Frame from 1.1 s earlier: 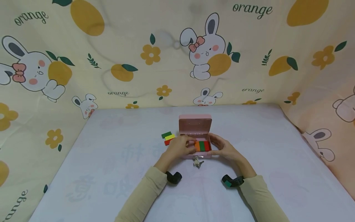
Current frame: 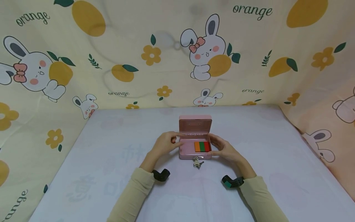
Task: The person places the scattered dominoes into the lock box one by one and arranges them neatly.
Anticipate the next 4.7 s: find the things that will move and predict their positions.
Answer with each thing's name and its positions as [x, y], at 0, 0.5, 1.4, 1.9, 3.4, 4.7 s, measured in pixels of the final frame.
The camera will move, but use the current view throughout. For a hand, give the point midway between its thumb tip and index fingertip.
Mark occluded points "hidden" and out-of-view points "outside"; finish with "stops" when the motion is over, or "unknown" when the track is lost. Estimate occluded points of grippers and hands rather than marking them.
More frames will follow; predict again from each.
left hand: [187, 139] [181, 137] [171, 135] [169, 135] [167, 136] [166, 136]

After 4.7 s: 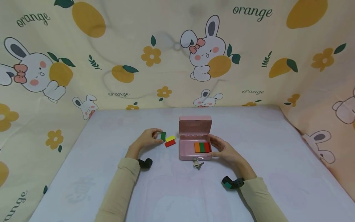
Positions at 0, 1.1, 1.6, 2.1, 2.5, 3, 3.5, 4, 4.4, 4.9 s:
green domino: [163, 136] [164, 137] [166, 137] [168, 140] [169, 141] [170, 142] [171, 143] [172, 143] [175, 143] [177, 143]
left hand: [166, 137] [168, 137] [169, 139] [172, 141] [172, 142] [173, 143] [174, 144] [176, 145] [177, 145] [180, 144]

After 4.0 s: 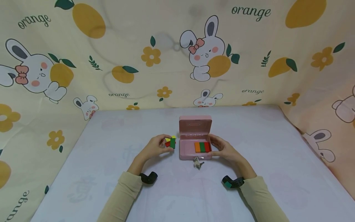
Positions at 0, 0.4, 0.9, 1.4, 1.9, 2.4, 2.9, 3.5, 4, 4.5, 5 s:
green domino: [172, 143] [175, 143] [177, 143] [182, 145] [185, 146] [189, 146] [191, 147] stops
left hand: [176, 144] [177, 145] [180, 144] [185, 145] [189, 147] [193, 147] [195, 147] stops

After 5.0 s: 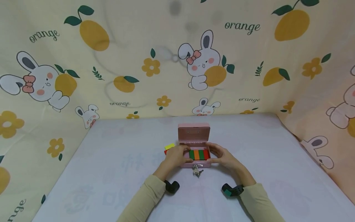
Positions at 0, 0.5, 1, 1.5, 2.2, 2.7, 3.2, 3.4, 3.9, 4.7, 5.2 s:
left hand: [195, 155] [196, 155] [196, 154] [193, 151] [186, 146] [180, 145] [174, 144] stops

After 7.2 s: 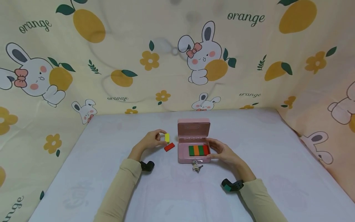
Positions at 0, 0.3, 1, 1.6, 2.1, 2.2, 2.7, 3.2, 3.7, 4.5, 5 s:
yellow domino: [167, 138] [167, 137] [169, 139] [172, 140] [175, 142] [176, 142] [176, 144] [178, 145] [180, 146] [184, 148] [186, 148]
left hand: [171, 139] [171, 139] [173, 140] [175, 142] [178, 144] [179, 144] [180, 145] [181, 146] [184, 148] [188, 149] [189, 149]

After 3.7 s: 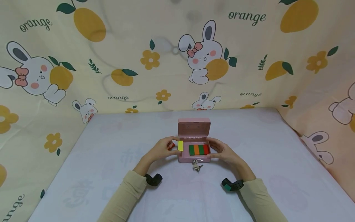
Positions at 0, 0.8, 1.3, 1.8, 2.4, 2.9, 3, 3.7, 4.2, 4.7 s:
yellow domino: [180, 146] [184, 147] [186, 147] stops

